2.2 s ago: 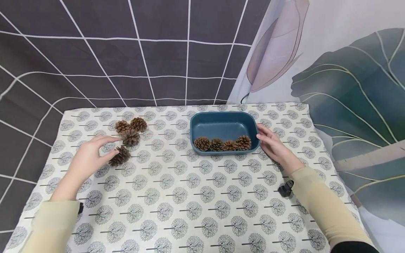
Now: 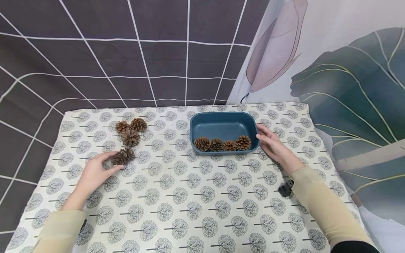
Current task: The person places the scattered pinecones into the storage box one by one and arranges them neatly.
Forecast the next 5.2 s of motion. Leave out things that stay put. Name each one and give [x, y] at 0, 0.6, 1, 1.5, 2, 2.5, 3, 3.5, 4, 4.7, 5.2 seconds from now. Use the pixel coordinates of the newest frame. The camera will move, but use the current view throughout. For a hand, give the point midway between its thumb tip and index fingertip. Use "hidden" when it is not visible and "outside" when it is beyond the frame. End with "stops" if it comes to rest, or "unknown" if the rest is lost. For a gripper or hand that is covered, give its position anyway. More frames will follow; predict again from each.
large brown pinecone: [123, 157] [123, 155] [128, 152] [144, 146] [165, 131] [180, 126] [192, 124] [198, 123] [201, 126] [202, 129] [201, 130]
left hand: [122, 159] [120, 158] [124, 155] [141, 147] [162, 131] [178, 125] [191, 123] [198, 121] [202, 124] stops

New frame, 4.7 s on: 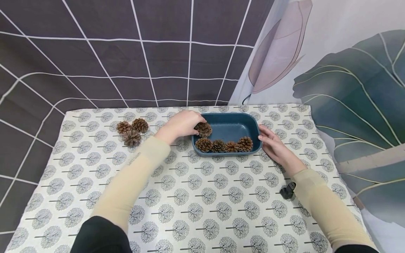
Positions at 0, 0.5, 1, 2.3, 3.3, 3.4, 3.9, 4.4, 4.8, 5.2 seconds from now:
left hand: [205, 128] [205, 128] [205, 129] [183, 125] [138, 128] [136, 129] [131, 135] stops

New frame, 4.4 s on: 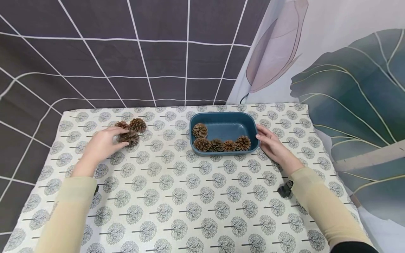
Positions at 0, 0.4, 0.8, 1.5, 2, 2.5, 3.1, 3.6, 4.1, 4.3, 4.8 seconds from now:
gray-brown pinecone: [129, 138] [129, 138] [130, 138] [131, 137] [140, 135] [155, 129] [179, 120] [196, 117] [211, 119] [215, 122] [216, 127]
left hand: [130, 136] [130, 137] [131, 136] [132, 136] [141, 134] [157, 128] [181, 119] [199, 116] [215, 118] [220, 120] [221, 125]

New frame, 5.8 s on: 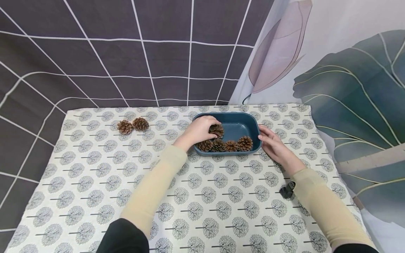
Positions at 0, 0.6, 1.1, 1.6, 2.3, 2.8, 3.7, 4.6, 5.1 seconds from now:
left hand: [222, 130] [221, 130] [217, 129] [205, 126] [179, 125] [159, 123] [147, 124] stops

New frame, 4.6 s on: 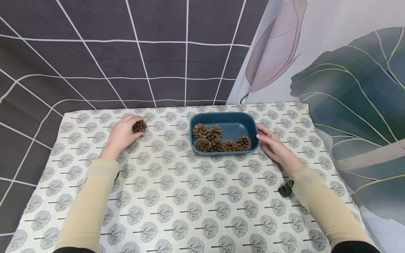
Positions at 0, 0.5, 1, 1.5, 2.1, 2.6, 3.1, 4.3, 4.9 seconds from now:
small brown pinecone: [139, 126] [139, 126] [141, 127] [147, 124] [162, 121] [175, 120] [190, 120] [226, 123] [232, 128]
left hand: [143, 125] [142, 124] [145, 124] [151, 123] [166, 120] [178, 118] [195, 118] [232, 122] [239, 127]

